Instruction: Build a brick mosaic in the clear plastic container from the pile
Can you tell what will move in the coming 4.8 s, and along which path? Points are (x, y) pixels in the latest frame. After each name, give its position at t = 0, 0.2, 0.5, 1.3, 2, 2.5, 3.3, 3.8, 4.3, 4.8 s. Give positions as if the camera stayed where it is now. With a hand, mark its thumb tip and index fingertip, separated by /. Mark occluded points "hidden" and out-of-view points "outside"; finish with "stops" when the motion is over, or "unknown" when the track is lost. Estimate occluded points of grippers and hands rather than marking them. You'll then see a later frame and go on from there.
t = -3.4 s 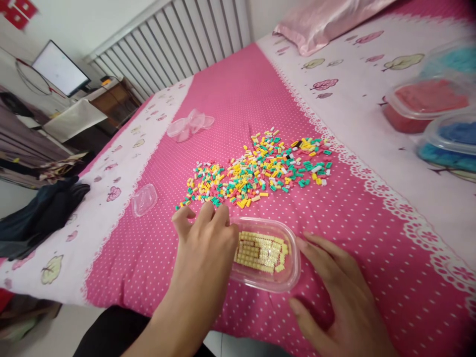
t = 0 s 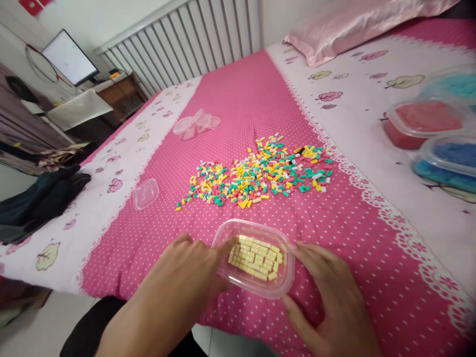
left hand: (218, 276)/(233, 244) (216, 272)/(233, 243) (188, 283)/(211, 240) (198, 204)/(193, 194) (207, 243)/(214, 244) (232, 242)/(226, 255) (234, 242)/(226, 258) (238, 247)/(232, 258) (241, 243)/(236, 252) (208, 257)/(233, 249)

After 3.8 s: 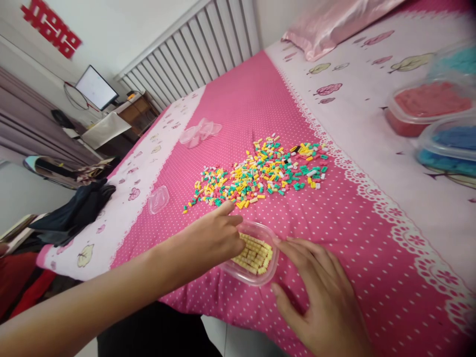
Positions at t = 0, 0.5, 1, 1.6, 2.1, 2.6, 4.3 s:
clear plastic container with pale yellow brick mosaic: (246, 252) (246, 252) (242, 249) (242, 250) (242, 249) (242, 249) (237, 250)
left hand: (234, 244)/(228, 254) (237, 241)/(232, 249) (205, 252)/(228, 246) (222, 277)/(225, 244) (222, 271)/(225, 243) (216, 255)/(223, 248) (227, 267)/(223, 213)

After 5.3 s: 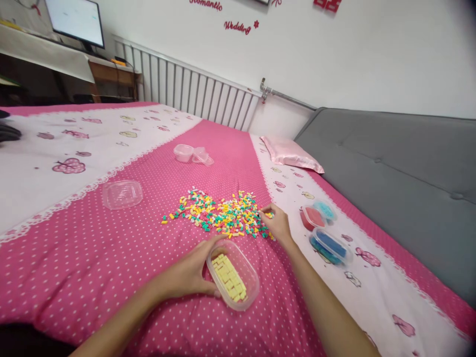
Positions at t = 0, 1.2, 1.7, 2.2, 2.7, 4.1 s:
clear plastic container with pale yellow brick mosaic: (233, 275) (238, 280) stops
left hand: (223, 297)/(226, 238) (228, 295)/(228, 247) (227, 236)/(225, 228) (222, 230)/(218, 231) (223, 232)/(216, 233) (221, 234)/(218, 235)
right hand: (257, 211)/(260, 204) (238, 238)/(236, 238) (231, 229)/(231, 227) (228, 224)/(224, 224) (225, 228)/(225, 220) (227, 234)/(224, 232)

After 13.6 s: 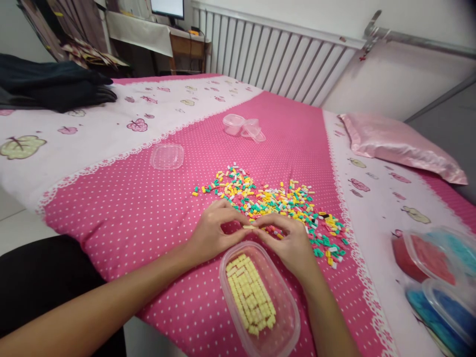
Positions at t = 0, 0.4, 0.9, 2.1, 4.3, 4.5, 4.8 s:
left hand: (251, 228)/(250, 227) (251, 230)/(248, 230) (252, 228)/(249, 225) (252, 231)/(248, 228) (214, 186)/(209, 174) (215, 187)/(211, 176) unknown

